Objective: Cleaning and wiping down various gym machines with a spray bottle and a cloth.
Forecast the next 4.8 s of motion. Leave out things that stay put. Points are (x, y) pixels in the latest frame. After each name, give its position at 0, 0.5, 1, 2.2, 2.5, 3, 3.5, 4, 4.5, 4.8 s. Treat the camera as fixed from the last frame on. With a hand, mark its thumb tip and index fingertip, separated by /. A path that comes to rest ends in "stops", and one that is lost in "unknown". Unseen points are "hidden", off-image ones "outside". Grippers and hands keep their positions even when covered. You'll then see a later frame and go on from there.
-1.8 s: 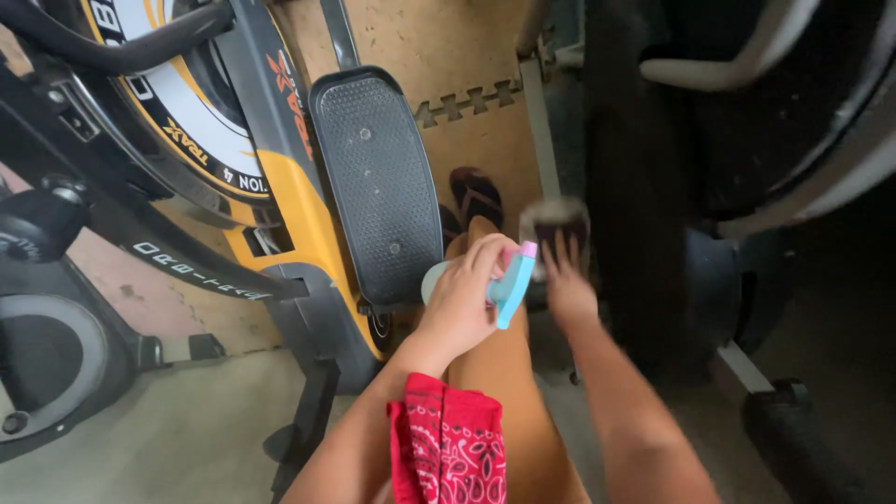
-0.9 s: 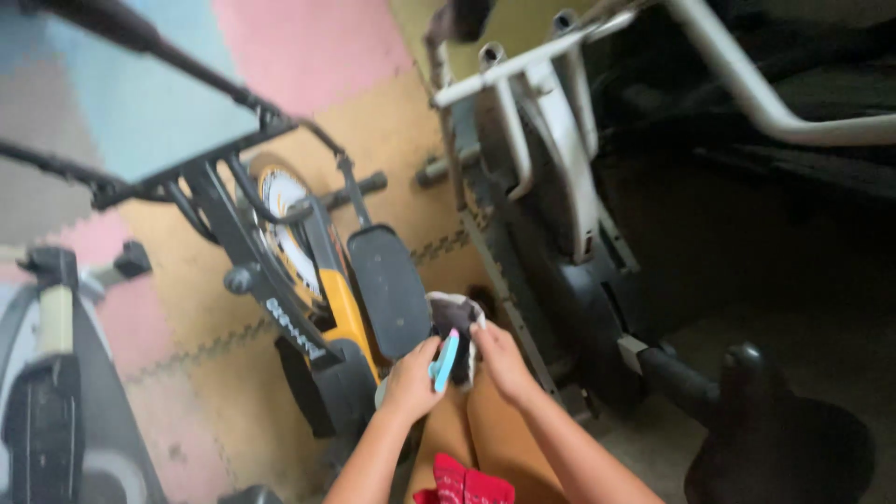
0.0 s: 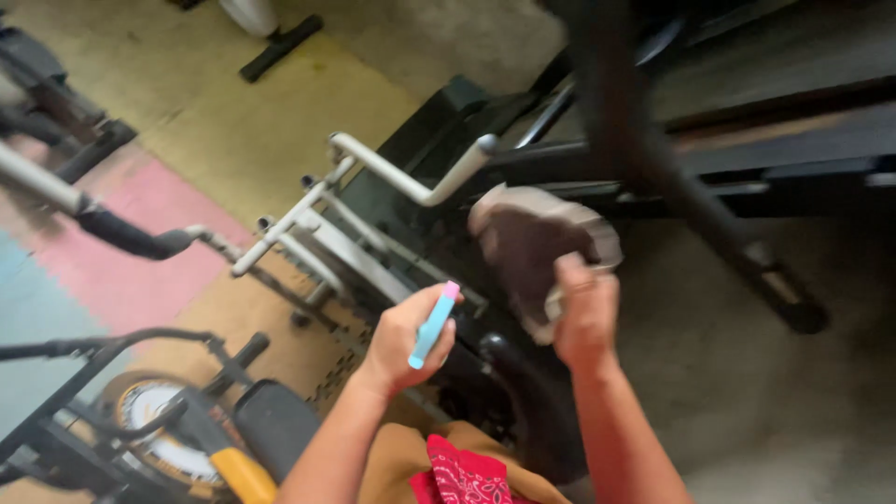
white spray bottle with blue and pink trigger: (430, 330) (583, 161) (596, 130) (599, 140) (605, 144) (602, 129) (576, 51) (575, 51) (571, 53) (567, 61)
brown and white cleaning cloth: (539, 252) (659, 79) (750, 214) (789, 259) (755, 239) (771, 252) (670, 75) (687, 2) outside (689, 59)
left hand: (448, 327)/(453, 293) (607, 144)/(655, 96) (640, 126)/(650, 111) (646, 121)/(648, 112) (646, 128)/(654, 115) (634, 121)/(657, 106) (605, 34)/outside (610, 34)/(632, 5) stops
right hand: (569, 264)/(568, 297) (612, 110)/(670, 47) (683, 223)/(723, 193) (749, 238)/(775, 237) (707, 245)/(746, 222) (704, 248)/(743, 225) (624, 101)/(647, 52) (655, 24)/(641, 41) (675, 5)/(654, 19) (759, 18)/(706, 35)

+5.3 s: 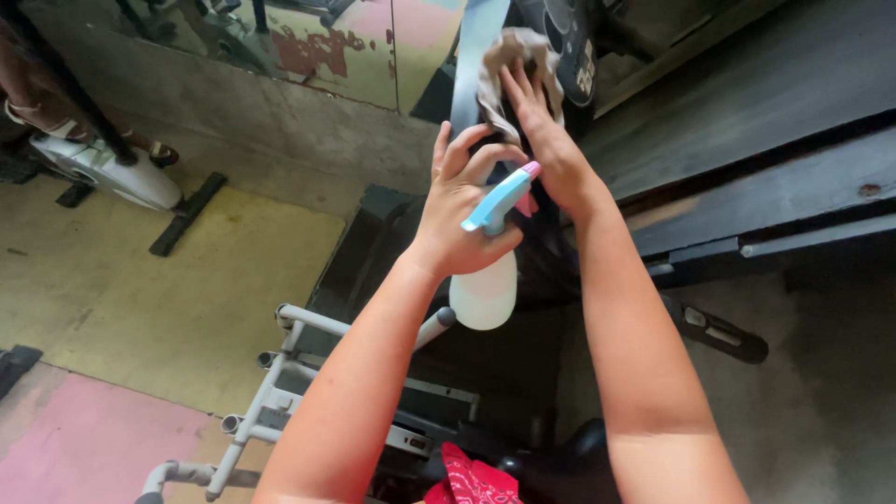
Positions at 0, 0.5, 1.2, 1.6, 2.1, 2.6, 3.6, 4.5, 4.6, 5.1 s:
white spray bottle with blue and pink trigger: (490, 252) (496, 244) (497, 247) (493, 246) (494, 243) (493, 243) (521, 330) (572, 337) (570, 335) (570, 329)
brown and white cleaning cloth: (518, 81) (547, 94) (576, 55) (522, 28) outside (579, 119) (686, 310) (708, 313) (708, 325) (734, 321)
left hand: (512, 228)/(528, 208) (512, 231)/(528, 213) (506, 230)/(528, 204) (509, 232)/(528, 205) (503, 228)/(526, 208) (510, 227)/(526, 205) (547, 309)/(562, 289) (586, 326)/(606, 313) stops
right hand: (526, 106)/(508, 66) (527, 117)/(554, 66) (568, 61)/(577, 48) (517, 47)/outside (561, 4)/outside (581, 113)/(569, 127) (646, 333)/(666, 300) (713, 303)/(704, 309) (712, 293)/(700, 308) (749, 307)/(738, 312)

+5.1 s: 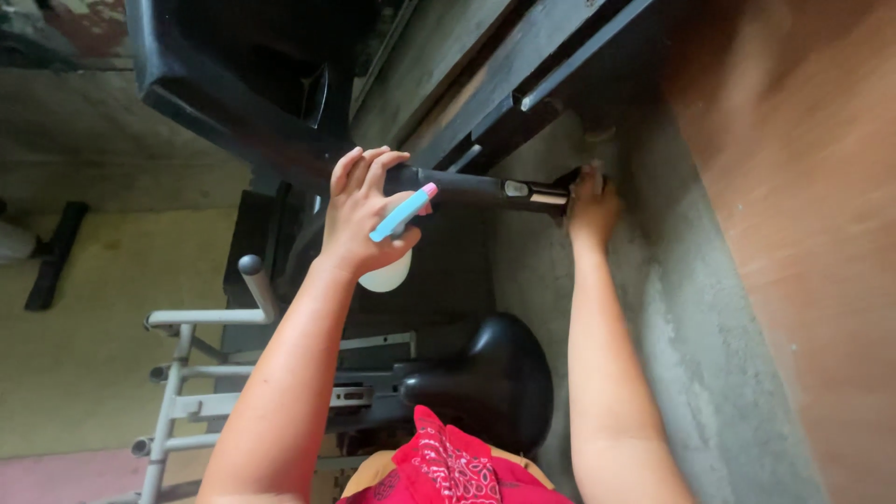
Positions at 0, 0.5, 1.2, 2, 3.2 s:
white spray bottle with blue and pink trigger: (391, 241) (390, 245) (418, 223) stops
brown and white cleaning cloth: (582, 188) (492, 279) (578, 129) (691, 18) (461, 108)
left hand: (409, 233)/(419, 216) (414, 229)/(420, 212) (439, 201)/(436, 186) (434, 206)/(438, 190) (441, 215)/(444, 187)
right hand: (588, 169)/(586, 178) (526, 253)/(511, 253) (588, 142)/(614, 113) (626, 35)/(613, 5) (441, 161)/(430, 157)

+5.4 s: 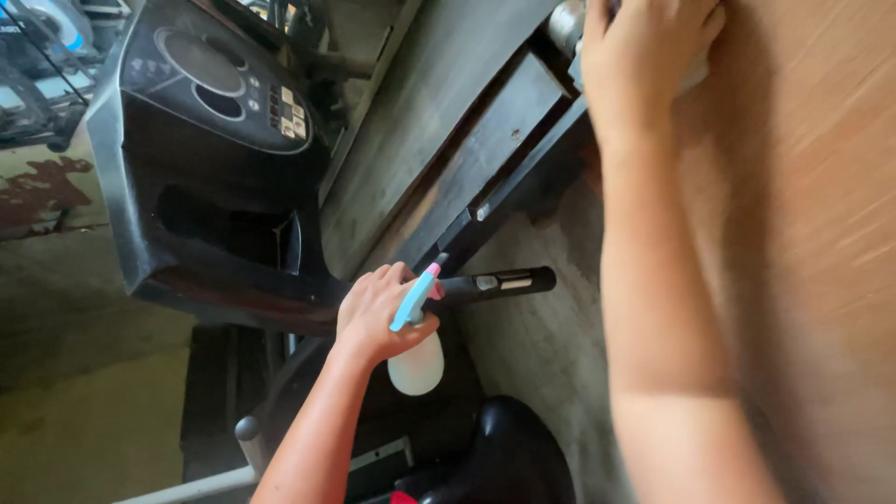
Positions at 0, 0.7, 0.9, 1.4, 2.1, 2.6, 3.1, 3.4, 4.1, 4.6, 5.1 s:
white spray bottle with blue and pink trigger: (416, 333) (420, 335) (418, 336) (419, 333) (413, 326) (388, 420) (286, 485) (284, 467) (287, 458) (280, 470) (275, 470)
brown and white cleaning cloth: hidden (512, 195) (472, 258) (559, 162) (529, 223) (425, 310) (412, 290) (407, 294) (362, 305) (329, 330) (309, 331)
left hand: (428, 322)/(432, 299) (435, 326)/(438, 297) (433, 326)/(436, 296) (430, 325)/(434, 298) (431, 321)/(431, 294) (403, 421)/(406, 379) (302, 466)/(292, 440) (288, 453)/(294, 423) (294, 437)/(292, 414) (291, 451)/(286, 423) (291, 450)/(285, 422)

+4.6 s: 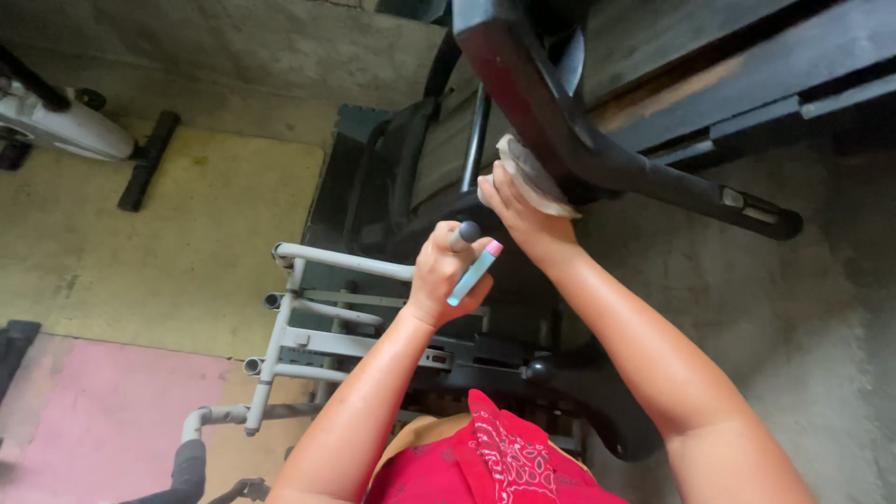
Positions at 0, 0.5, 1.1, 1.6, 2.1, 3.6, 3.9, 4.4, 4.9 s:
white spray bottle with blue and pink trigger: (472, 279) (467, 277) (472, 291) (432, 415) (289, 475) outside outside outside outside
brown and white cleaning cloth: (533, 176) (488, 172) (542, 181) (486, 236) (431, 255) outside outside outside outside
left hand: (482, 269)/(494, 242) (481, 267)/(494, 240) (478, 279)/(495, 251) (438, 391)/(440, 370) (301, 457)/(284, 430) outside outside outside outside
right hand: (502, 202)/(488, 178) (459, 212)/(469, 207) (520, 217)/(499, 199) (502, 273)/(491, 262) (402, 283)/(397, 274) outside outside outside outside

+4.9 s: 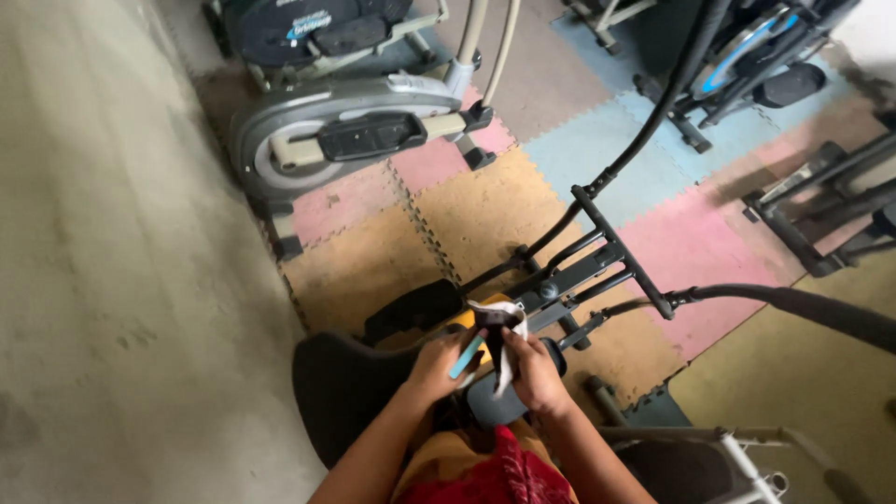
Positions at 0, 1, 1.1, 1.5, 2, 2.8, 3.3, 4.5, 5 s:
white spray bottle with blue and pink trigger: (463, 360) (477, 319) (472, 324) (441, 320) (449, 324) (525, 231) (458, 288) (414, 323) (403, 321)
brown and white cleaning cloth: (501, 336) (502, 274) (498, 283) (467, 289) (502, 285) outside (697, 92) (449, 325) (444, 363)
left hand: (478, 360)/(484, 329) (491, 314)/(480, 293) (485, 319)/(474, 296) (456, 319)/(441, 291) (462, 318)/(451, 294) (534, 221)/(526, 207) (468, 277)/(456, 264) (416, 323)/(401, 298) (413, 328)/(386, 302)
right hand: (509, 330)/(498, 328) (507, 268)/(498, 274) (504, 275)/(494, 279) (475, 281)/(466, 286) (514, 269)/(500, 272) (719, 3)/outside (672, 115)/(692, 95) (423, 332)/(415, 304) (414, 334)/(416, 316)

